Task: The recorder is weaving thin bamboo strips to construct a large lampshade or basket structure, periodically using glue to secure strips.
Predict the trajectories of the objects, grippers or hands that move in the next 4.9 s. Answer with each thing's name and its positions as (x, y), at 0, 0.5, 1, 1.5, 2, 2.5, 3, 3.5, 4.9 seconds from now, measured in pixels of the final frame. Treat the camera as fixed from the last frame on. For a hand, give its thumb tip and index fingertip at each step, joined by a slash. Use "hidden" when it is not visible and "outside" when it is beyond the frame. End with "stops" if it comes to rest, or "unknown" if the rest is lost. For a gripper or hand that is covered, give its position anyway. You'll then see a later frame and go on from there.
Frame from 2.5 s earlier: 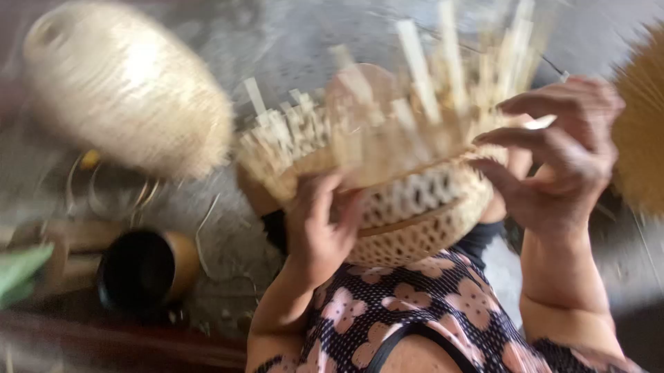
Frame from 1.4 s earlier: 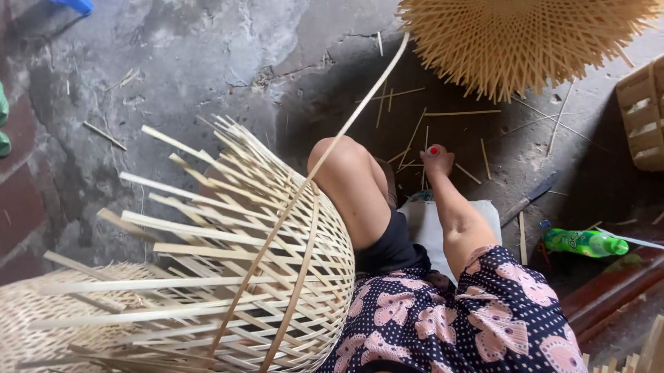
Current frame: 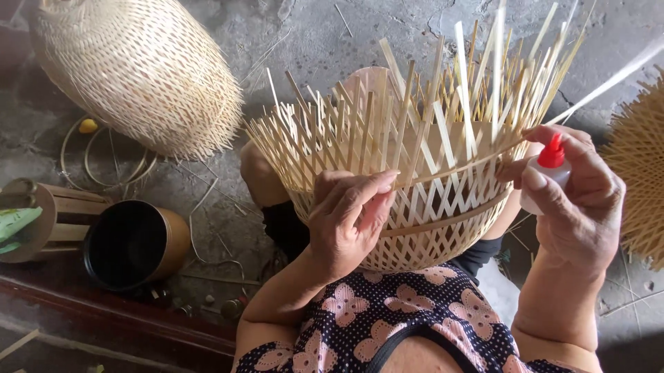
unfinished woven bamboo basket: (405, 171) (407, 171) (401, 171) (407, 168) (404, 168) (402, 168) (400, 175) (436, 125) (421, 174)
small glue bottle with red cap: (546, 174) (536, 178) (514, 174) (495, 206) (458, 197) (449, 196) (575, 191) (578, 218) hidden
long thin bamboo rim strip: (529, 137) (524, 156) (542, 145) (521, 156) (515, 147) (514, 150) (531, 138) (529, 107) (545, 157)
left hand: (395, 195)/(389, 174) (398, 188)/(397, 183) (400, 189)/(397, 184) (417, 209)/(398, 172) (416, 209)/(396, 171) (417, 209)/(398, 170) (412, 204)/(392, 175) (407, 186)/(375, 164) (421, 193)/(422, 181)
right hand: (532, 179)/(547, 141) (521, 194)/(528, 157) (484, 169)/(504, 140) (457, 230)/(490, 173) (435, 215)/(432, 182) (449, 210)/(429, 174) (554, 217)/(579, 163) (570, 216)/(584, 212) (482, 175)/(504, 173)

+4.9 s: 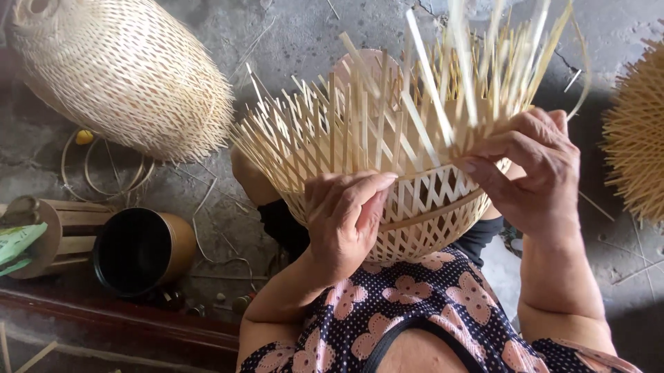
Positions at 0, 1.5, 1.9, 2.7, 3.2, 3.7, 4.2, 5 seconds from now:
long thin bamboo rim strip: (508, 140) (512, 188) (515, 191) (506, 122) (516, 149) (524, 162) (528, 183) (525, 183)
left hand: (389, 186)/(384, 174) (381, 175)/(380, 159) (391, 181)/(379, 150) (394, 180)/(367, 139) (395, 181)/(380, 145) (395, 188)/(392, 156) (409, 192)/(390, 148) (407, 176)/(383, 146)
right hand: (452, 162)/(475, 158) (437, 222)/(439, 176) (433, 220)/(429, 169) (431, 164)/(440, 144) (430, 184)/(431, 171) (424, 151)/(426, 147) (412, 163)/(423, 148) (439, 164)/(439, 157)

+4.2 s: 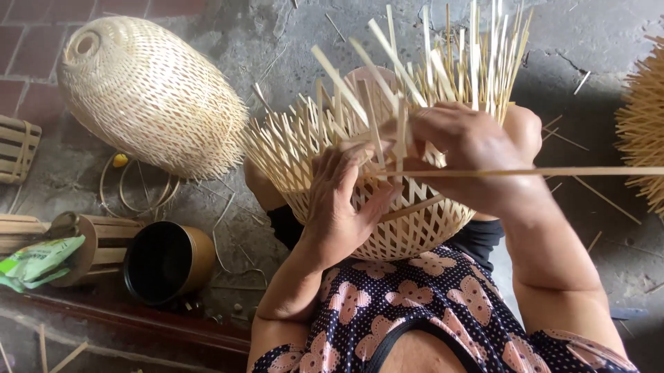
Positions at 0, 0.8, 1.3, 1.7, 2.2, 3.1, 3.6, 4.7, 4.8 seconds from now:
long thin bamboo rim strip: (514, 172) (511, 172) (507, 228) (501, 234) (485, 193) (445, 147) (438, 141) (445, 154) (449, 155)
left hand: (401, 186)/(378, 144) (399, 172)/(372, 143) (393, 172)/(371, 141) (394, 174)/(369, 124) (394, 173)/(371, 126) (390, 195)/(347, 147) (390, 197)/(359, 167) (391, 199)/(362, 171) (389, 197)/(364, 172)
right hand: (403, 159)/(413, 144) (424, 158)/(423, 151) (408, 155)/(422, 137) (447, 199)/(453, 178) (437, 192)/(457, 154) (435, 147)/(447, 139) (420, 142)/(432, 141) (421, 166)/(436, 158) (421, 166)/(434, 156)

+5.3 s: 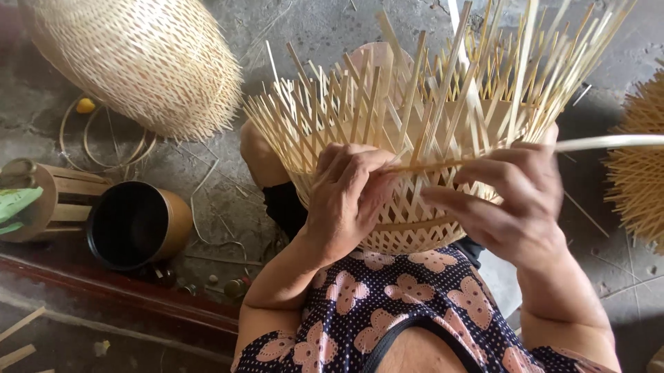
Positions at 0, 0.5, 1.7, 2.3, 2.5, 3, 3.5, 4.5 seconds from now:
long thin bamboo rim strip: (519, 152) (518, 134) (502, 167) (530, 153) (541, 166) (547, 212) (530, 232) (543, 150)
left hand: (396, 178)/(388, 159) (404, 184)/(388, 158) (415, 208)/(394, 170) (415, 201)/(393, 163) (416, 197)/(389, 161) (410, 197)/(387, 156) (410, 189)/(399, 173) (411, 197)/(409, 181)
right hand: (434, 203)/(441, 192) (424, 190)/(413, 187) (451, 172)/(459, 157) (476, 195)/(495, 197) (534, 162)/(535, 152) (427, 164)/(450, 127) (449, 171)/(469, 166) (486, 198)/(486, 190)

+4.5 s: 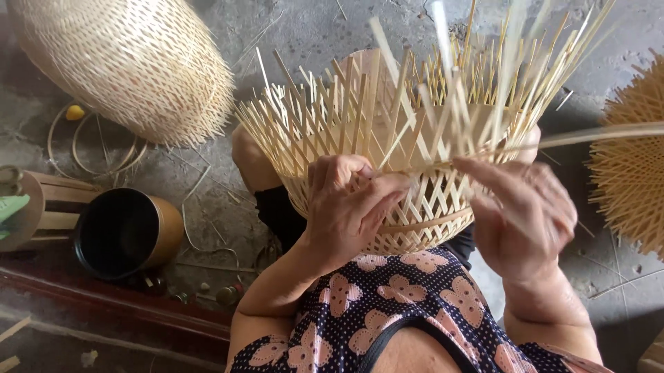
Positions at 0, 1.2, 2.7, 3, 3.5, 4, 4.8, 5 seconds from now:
long thin bamboo rim strip: (524, 146) (548, 148) (529, 149) (522, 145) (522, 154) (516, 162) (480, 154) (501, 145)
left hand: (403, 195)/(401, 179) (391, 182)/(371, 155) (379, 167)/(351, 133) (378, 164)/(356, 153) (378, 173)/(361, 167) (369, 169)/(352, 159) (294, 158)/(282, 146) (266, 147)/(253, 127)
right hand: (474, 191)/(474, 184) (404, 145)/(420, 126) (395, 174)/(408, 138) (395, 149)/(416, 136) (380, 150)/(391, 122) (393, 144)/(404, 144) (591, 181)/(606, 163) (561, 132)/(555, 118)

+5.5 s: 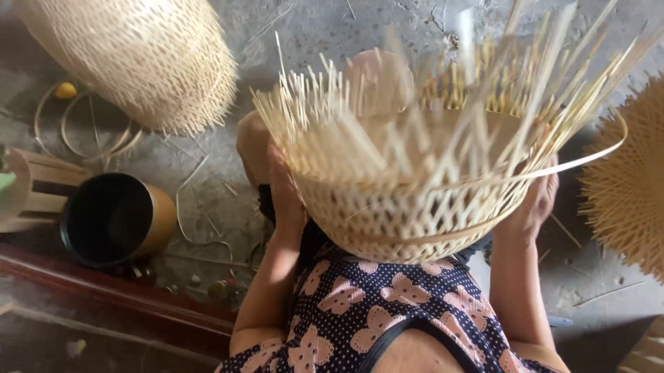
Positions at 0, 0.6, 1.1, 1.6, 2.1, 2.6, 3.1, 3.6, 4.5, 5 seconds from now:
unfinished woven bamboo basket: (410, 166) (427, 155) (428, 161) (430, 167) (421, 171) (423, 167) (429, 164) (430, 163) (418, 165) (424, 179)
long thin bamboo rim strip: (529, 176) (563, 160) (558, 168) (539, 177) (521, 181) (531, 178) (553, 171) (554, 172) (543, 166) (529, 206)
left hand: (283, 136)/(281, 119) (352, 224)/(312, 151) (368, 229)/(328, 139) (363, 234)/(327, 144) (369, 234)/(322, 142) (364, 227)/(320, 135) (372, 222)/(307, 139) (429, 260)/(418, 218) (402, 182)/(386, 141) (404, 185)/(384, 143)
right hand: (550, 160)/(537, 138) (536, 197)/(571, 127) (538, 196)/(569, 111) (544, 195)/(564, 116) (544, 196)/(567, 124) (547, 187)/(564, 126) (580, 167)/(598, 146) (484, 204)/(486, 200) (524, 173)/(541, 154) (444, 183)/(480, 128)

